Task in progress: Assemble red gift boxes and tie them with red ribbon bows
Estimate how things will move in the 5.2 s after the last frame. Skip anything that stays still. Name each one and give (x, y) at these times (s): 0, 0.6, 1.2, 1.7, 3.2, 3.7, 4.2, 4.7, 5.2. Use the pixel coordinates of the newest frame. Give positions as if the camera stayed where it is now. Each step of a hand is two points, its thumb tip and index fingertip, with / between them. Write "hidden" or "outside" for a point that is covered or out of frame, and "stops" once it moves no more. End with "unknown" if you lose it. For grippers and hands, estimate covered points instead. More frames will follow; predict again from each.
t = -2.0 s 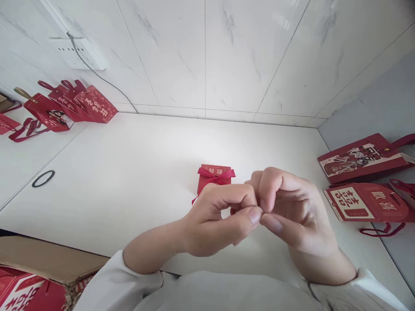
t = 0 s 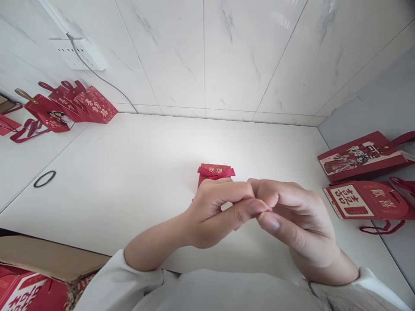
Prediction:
small red gift box with ribbon bow: (214, 175) (214, 175) (214, 175) (214, 175) (214, 175) (214, 175) (214, 175) (233, 157) (266, 156)
left hand: (264, 209)/(238, 225) (262, 207)/(236, 220) (264, 208)/(238, 221) (263, 209)/(237, 220) (265, 207)/(242, 222) (257, 194)/(238, 209) (210, 164)/(212, 172) (202, 151)/(200, 136) (232, 166)/(226, 133)
right hand: (260, 226)/(284, 236) (261, 219)/(276, 232) (262, 217)/(276, 228) (260, 218)/(276, 231) (264, 217)/(274, 231) (255, 208)/(260, 216) (234, 195)/(227, 151) (241, 172)/(246, 124) (266, 140)/(269, 110)

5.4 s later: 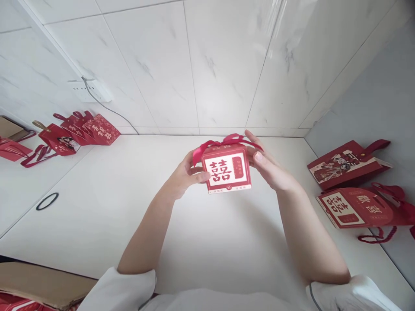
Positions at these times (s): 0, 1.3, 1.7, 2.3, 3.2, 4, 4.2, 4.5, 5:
small red gift box with ribbon bow: (226, 168) (216, 162) (213, 160) (216, 162) (216, 163) (214, 160) (216, 158) (214, 160) (211, 159)
left hand: (212, 174)/(208, 148) (205, 167)/(204, 155) (201, 165)/(203, 155) (216, 179)/(204, 157) (208, 174)/(203, 156) (202, 172)/(202, 157) (203, 169)/(206, 161) (206, 171)/(211, 164) unknown
right hand: (249, 154)/(246, 131) (228, 163)/(221, 155) unknown

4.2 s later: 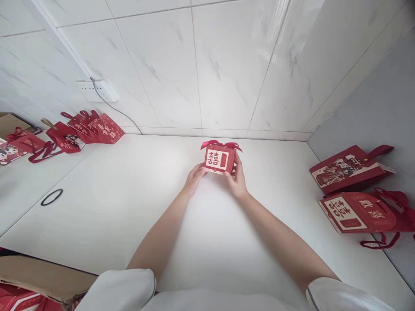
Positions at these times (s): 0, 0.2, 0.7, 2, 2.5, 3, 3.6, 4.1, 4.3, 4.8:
small red gift box with ribbon bow: (220, 158) (218, 161) (215, 159) (215, 159) (215, 159) (215, 159) (214, 157) (213, 161) (211, 160) (200, 156)
right hand: (224, 172)/(236, 153) (219, 175)/(234, 154) (217, 177)/(220, 160) (224, 171)/(226, 154) (224, 171)/(226, 154) (224, 171)/(226, 154) (227, 166)/(227, 154) (219, 174)/(229, 155) (218, 174)/(226, 156) (229, 167)/(227, 157)

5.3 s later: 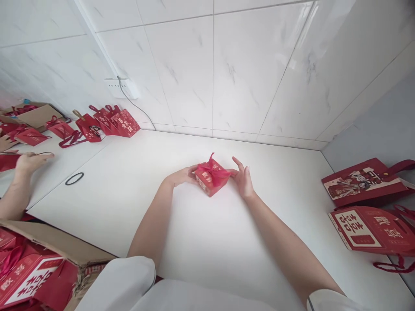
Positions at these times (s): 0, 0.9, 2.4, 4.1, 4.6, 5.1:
small red gift box with ribbon bow: (211, 176) (202, 214) outside hidden hidden hidden
large red gift box with rounded top and double-happiness label: (371, 231) (371, 231) (371, 231) (371, 231) (336, 223) (306, 217)
left hand: (199, 182)/(206, 164) (217, 215)/(203, 184) outside unknown
right hand: (247, 166)/(232, 158) (229, 173)/(217, 176) (223, 186)/(221, 186) (247, 188)/(242, 184) unknown

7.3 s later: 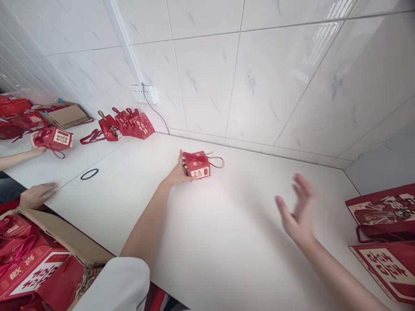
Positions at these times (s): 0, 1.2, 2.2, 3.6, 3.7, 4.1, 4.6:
small red gift box with ribbon bow and cord handles: (197, 165) (231, 188) (234, 184) (235, 190) stops
left hand: (196, 178)/(180, 151) (216, 184)/(218, 166) (234, 184)/(229, 185) (236, 186)/(233, 183) (236, 183)/(233, 183) (236, 183)/(232, 183) (236, 185)/(231, 186)
right hand: (270, 197)/(289, 176) (257, 175)/(249, 170) (224, 201)/(217, 202) (252, 175)/(251, 169) (253, 173)/(252, 170) (252, 176)/(251, 175) (214, 218)/(209, 199)

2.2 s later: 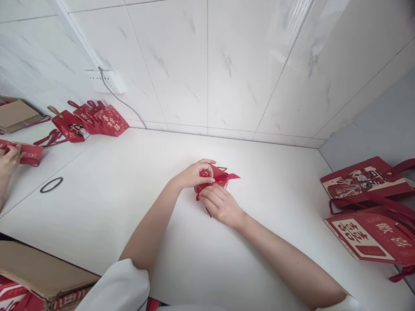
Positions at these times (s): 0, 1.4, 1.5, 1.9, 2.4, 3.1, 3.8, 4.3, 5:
small red gift box with ribbon bow and cord handles: (215, 181) (216, 186) (216, 186) (217, 186) (219, 186) stops
right hand: (206, 199)/(199, 202) (232, 169)/(231, 162) (234, 167)/(232, 163) (233, 170)/(232, 167) (196, 220)/(190, 200) (202, 205)/(191, 201) (195, 219)/(186, 218) (235, 168)/(233, 178) (240, 179)/(247, 183)

